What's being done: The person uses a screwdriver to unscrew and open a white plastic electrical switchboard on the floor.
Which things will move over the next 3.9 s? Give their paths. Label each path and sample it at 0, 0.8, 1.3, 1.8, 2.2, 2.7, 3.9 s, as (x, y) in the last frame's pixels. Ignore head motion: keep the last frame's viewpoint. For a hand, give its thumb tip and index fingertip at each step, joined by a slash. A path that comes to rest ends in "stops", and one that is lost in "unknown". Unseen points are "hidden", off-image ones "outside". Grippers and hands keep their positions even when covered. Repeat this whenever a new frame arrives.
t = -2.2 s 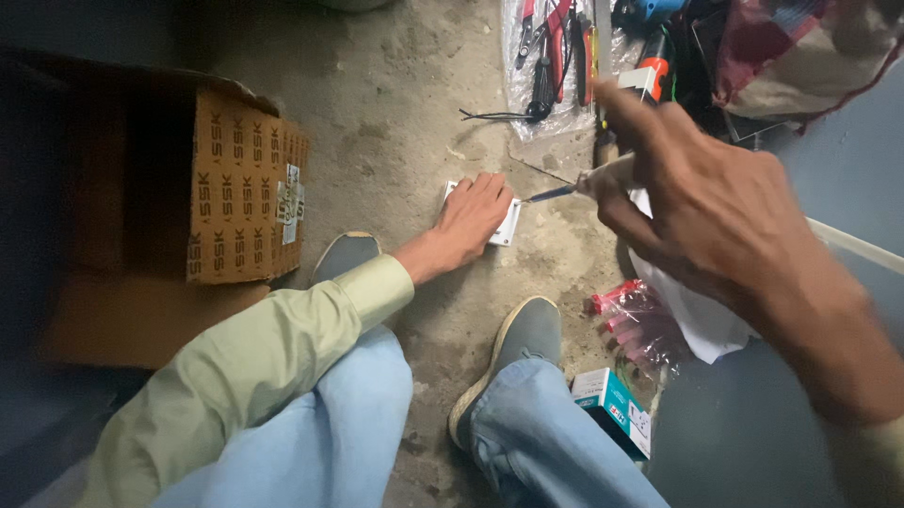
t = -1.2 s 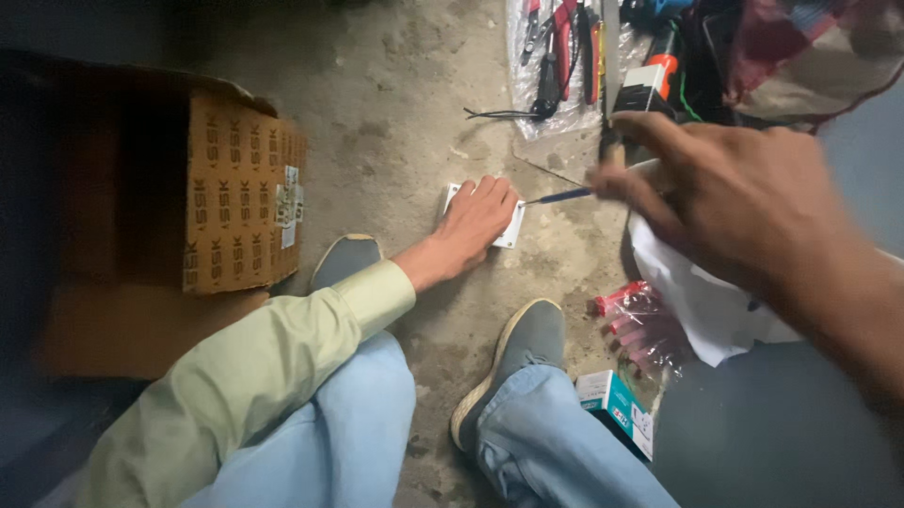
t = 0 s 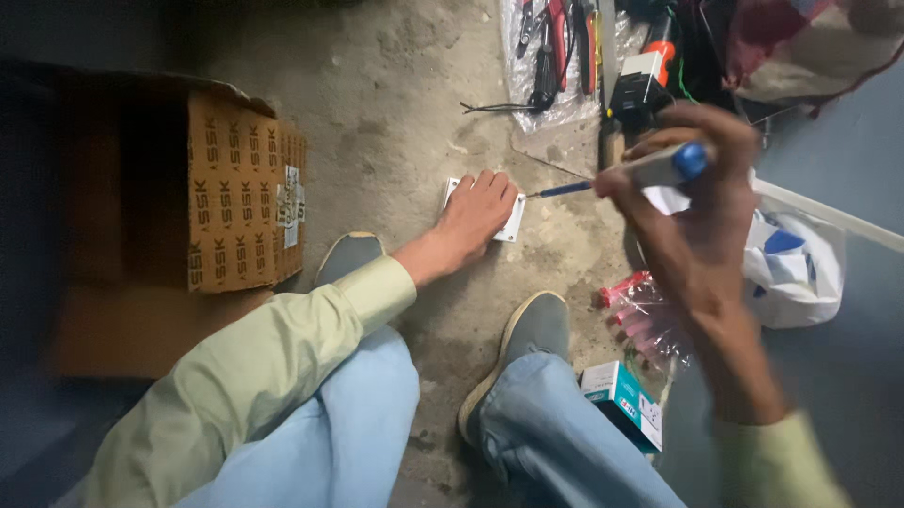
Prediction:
screwdriver with taped white and blue handle: (621, 178) (642, 155) (613, 176) (605, 189) (609, 178) (599, 180) (619, 242)
right hand: (597, 179)/(674, 114) (571, 168)/(608, 146) (561, 190)/(577, 173) (554, 197)/(576, 161) (555, 191)/(570, 173) (551, 194)/(558, 181) (558, 248)/(566, 225)

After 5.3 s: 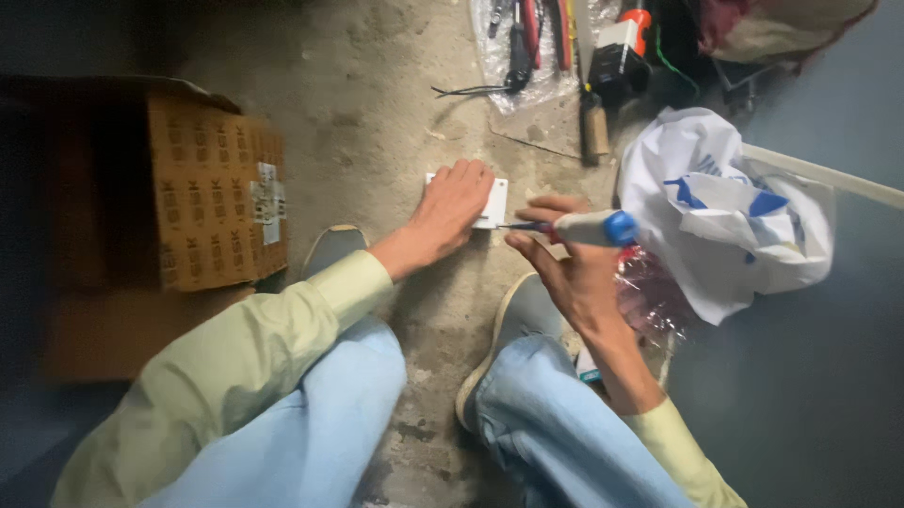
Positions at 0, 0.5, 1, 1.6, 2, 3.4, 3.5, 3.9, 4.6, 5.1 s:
screwdriver with taped white and blue handle: (568, 229) (566, 226) (583, 214) (569, 209) (585, 231) (592, 248) (593, 247) (587, 252) (558, 247) (566, 248)
right hand: (509, 234)/(520, 209) (521, 226)/(525, 212) (528, 221)/(543, 187) (522, 225)/(525, 199) (526, 231)/(526, 205) (530, 230)/(535, 213) (532, 231)/(545, 207) (532, 232)/(544, 206) (509, 240)/(515, 215) (517, 233)/(524, 224)

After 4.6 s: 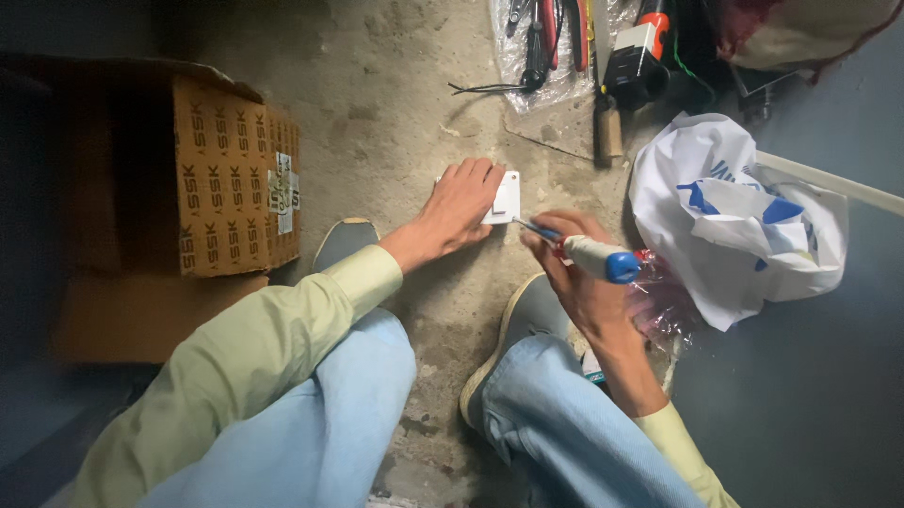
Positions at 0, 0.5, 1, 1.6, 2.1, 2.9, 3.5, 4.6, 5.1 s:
white plastic switchboard: (479, 199) (478, 198) (479, 198) (478, 199) (478, 201) (478, 204) (487, 181) (486, 210) (491, 213)
screwdriver with taped white and blue handle: (573, 247) (581, 248) (587, 232) (605, 229) (604, 223) (610, 228) (602, 183) (649, 211) (636, 245)
left hand: (483, 227)/(496, 177) (484, 227)/(497, 175) (484, 227)/(498, 177) (482, 228)/(499, 171) (484, 227)/(501, 175) (485, 231)/(500, 180) (497, 200)/(490, 140) (511, 206)/(482, 170) (510, 202)/(485, 176)
right hand: (525, 238)/(532, 214) (533, 232)/(540, 223) (528, 225)/(535, 212) (546, 224)/(554, 191) (544, 223)/(546, 205) (545, 225)/(557, 186) (595, 210)/(591, 205) (579, 221)/(592, 227) (571, 229)/(577, 234)

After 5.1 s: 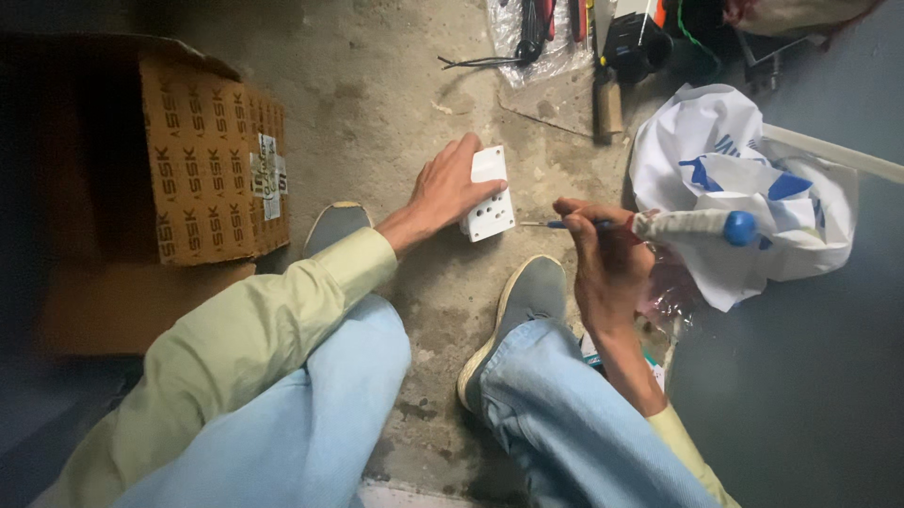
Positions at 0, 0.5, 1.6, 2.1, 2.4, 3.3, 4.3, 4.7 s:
screwdriver with taped white and blue handle: (636, 226) (618, 232) (632, 247) (634, 253) (609, 257) (608, 222) (594, 252) (603, 232)
left hand: (505, 183)/(479, 156) (505, 186)/(481, 155) (499, 184)/(478, 159) (499, 184)/(478, 158) (501, 184)/(479, 160) (500, 187)/(478, 160) (497, 190)/(489, 148) (456, 223)/(518, 190)
right hand: (567, 211)/(574, 215) (555, 214)/(558, 219) (571, 226)/(576, 218) (577, 229)/(582, 227) (546, 239)/(550, 219) (540, 223)/(553, 208) (538, 242)/(536, 213) (540, 235)/(546, 201)

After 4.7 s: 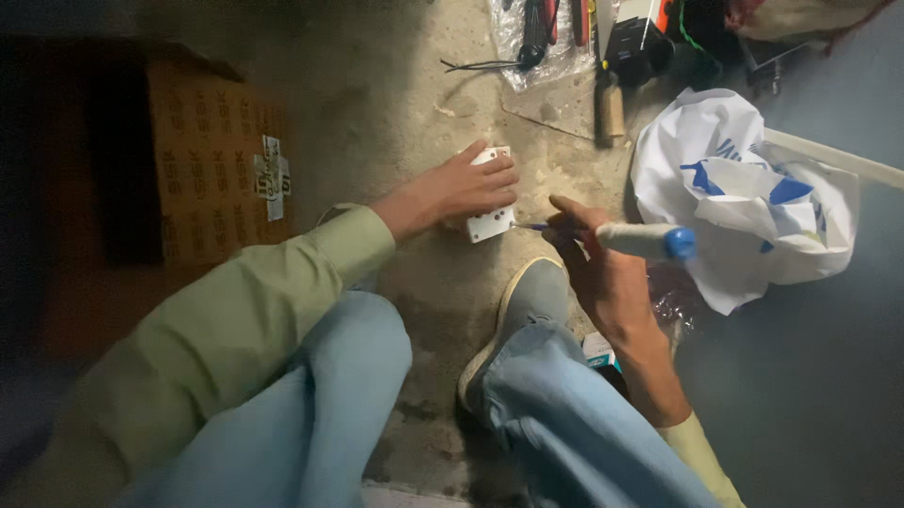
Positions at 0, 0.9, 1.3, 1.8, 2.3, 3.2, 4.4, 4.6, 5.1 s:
screwdriver with taped white and blue handle: (603, 236) (592, 237) (595, 219) (611, 223) (618, 225) (603, 234) (616, 227) (592, 242) (591, 242)
left hand: (457, 226)/(519, 194) (478, 207)/(516, 195) (457, 218)/(519, 192) (451, 222)/(514, 193) (469, 225)/(510, 200) (502, 228)/(511, 217) (516, 210)/(507, 166) (496, 260)/(498, 161) (490, 247)/(507, 162)
right hand: (541, 238)/(547, 205) (536, 235)/(537, 223) (544, 228)/(549, 195) (546, 230)/(552, 179) (544, 224)/(560, 167) (540, 235)/(544, 206) (583, 269)/(601, 272) (578, 278)/(596, 274) (508, 233)/(516, 230)

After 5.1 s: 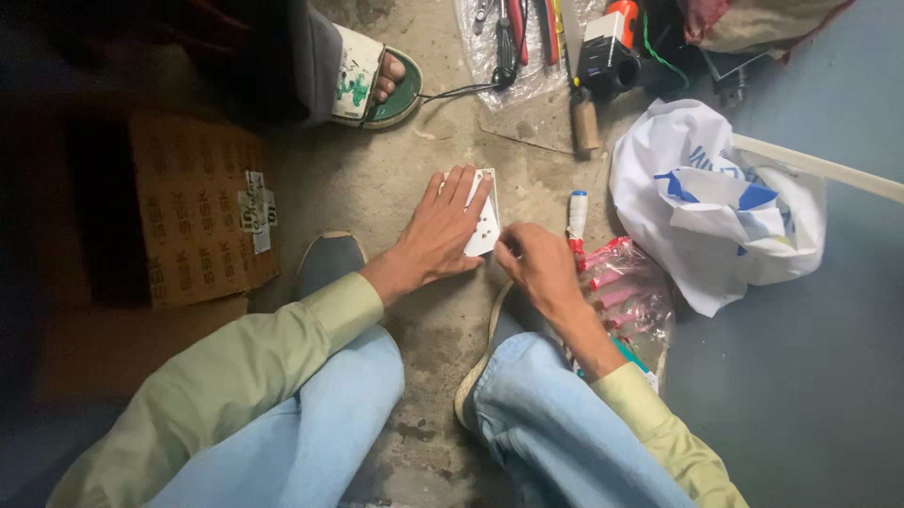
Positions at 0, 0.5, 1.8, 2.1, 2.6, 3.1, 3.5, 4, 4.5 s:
screwdriver with taped white and blue handle: (576, 251) (576, 251) (575, 246) (576, 245) (633, 177) (604, 201) (600, 213) (603, 238) (586, 218)
left hand: (477, 262)/(488, 179) (470, 260)/(498, 182) (435, 275)/(500, 205) (462, 229)/(470, 203) (468, 251)/(460, 200) stops
right hand: (493, 247)/(502, 243) (501, 252)/(505, 239) (557, 245)/(579, 255) (565, 236)/(596, 210) (619, 171)/(760, 90) (602, 192)/(675, 177) (597, 207)/(669, 198) (636, 235)/(685, 232) (586, 214)/(669, 199)

